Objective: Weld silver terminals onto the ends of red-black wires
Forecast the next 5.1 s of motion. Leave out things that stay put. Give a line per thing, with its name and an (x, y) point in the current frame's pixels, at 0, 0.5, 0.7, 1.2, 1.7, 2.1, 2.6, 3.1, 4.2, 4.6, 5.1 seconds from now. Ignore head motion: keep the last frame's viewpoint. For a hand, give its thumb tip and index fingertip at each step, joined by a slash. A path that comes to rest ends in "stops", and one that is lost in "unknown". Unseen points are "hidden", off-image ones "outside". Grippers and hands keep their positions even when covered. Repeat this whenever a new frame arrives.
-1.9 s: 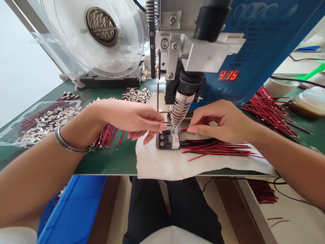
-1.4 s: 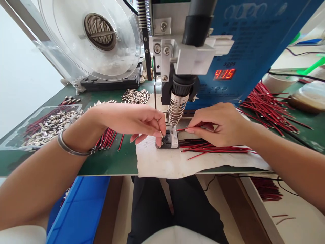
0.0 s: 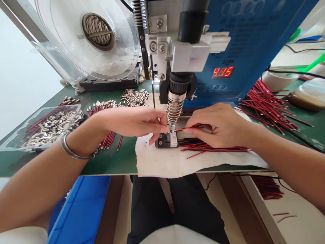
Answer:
left hand: (168, 132)/(157, 137) (167, 133)/(157, 139) (167, 131)/(155, 138) (165, 131)/(154, 138) (167, 131)/(156, 137) (167, 132)/(154, 137) (164, 132)/(156, 138) stops
right hand: (186, 129)/(190, 134) (186, 130)/(187, 134) (186, 130)/(187, 135) (186, 130)/(187, 134) (186, 129)/(188, 135) (185, 129)/(186, 134) stops

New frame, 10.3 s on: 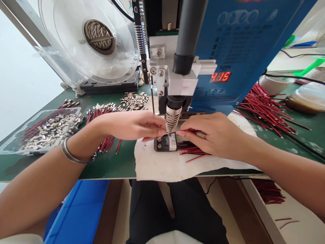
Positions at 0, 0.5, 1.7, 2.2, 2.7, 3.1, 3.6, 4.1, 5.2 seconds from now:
left hand: (161, 134)/(154, 141) (160, 135)/(152, 141) (160, 137)/(155, 142) (165, 135)/(154, 143) (162, 136)/(152, 142) (163, 136)/(154, 139) (163, 136)/(163, 141) (163, 138)/(150, 143) (159, 137)/(131, 140)

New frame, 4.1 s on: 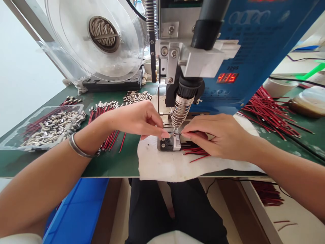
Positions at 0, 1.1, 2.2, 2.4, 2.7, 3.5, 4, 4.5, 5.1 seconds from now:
left hand: (168, 137)/(154, 142) (164, 137)/(136, 138) (166, 139)/(157, 154) (162, 140)/(155, 156) stops

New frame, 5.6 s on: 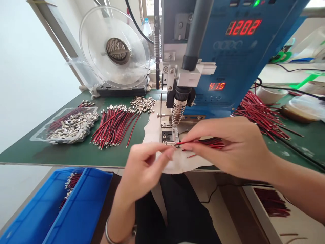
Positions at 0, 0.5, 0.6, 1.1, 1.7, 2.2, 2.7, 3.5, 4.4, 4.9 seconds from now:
red-black wire: (193, 141) (143, 160) (130, 147) hidden hidden hidden hidden hidden hidden hidden
silver terminal: (173, 146) (135, 122) (133, 112) hidden hidden hidden hidden hidden hidden hidden
silver terminal: hidden hidden hidden hidden hidden hidden hidden hidden (161, 128) (166, 133)
left hand: (173, 150)/(173, 159) (152, 153)/(151, 181) (141, 140)/(134, 168) (131, 120)/(119, 133) (135, 120)/(120, 129) (104, 110)/(93, 118) (78, 129)/(71, 128) (80, 127)/(74, 128) (160, 132)/(160, 130) (166, 134)/(161, 135)
right hand: (184, 142)/(183, 147) (169, 162)/(185, 165) (177, 153)/(194, 158) (192, 139)/(208, 144) (192, 139)/(207, 147) (195, 139)/(195, 141) (199, 142)/(196, 143) (202, 137)/(198, 142) (200, 136)/(200, 136) (193, 135)/(192, 138)

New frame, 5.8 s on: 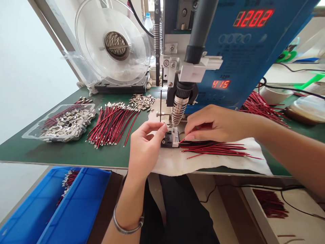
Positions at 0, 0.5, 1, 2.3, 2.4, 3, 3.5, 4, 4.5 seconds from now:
right hand: (186, 139)/(188, 143) (183, 130)/(185, 136) (184, 130)/(182, 135) (183, 132)/(181, 138) (183, 132)/(181, 137) (184, 130)/(180, 135) stops

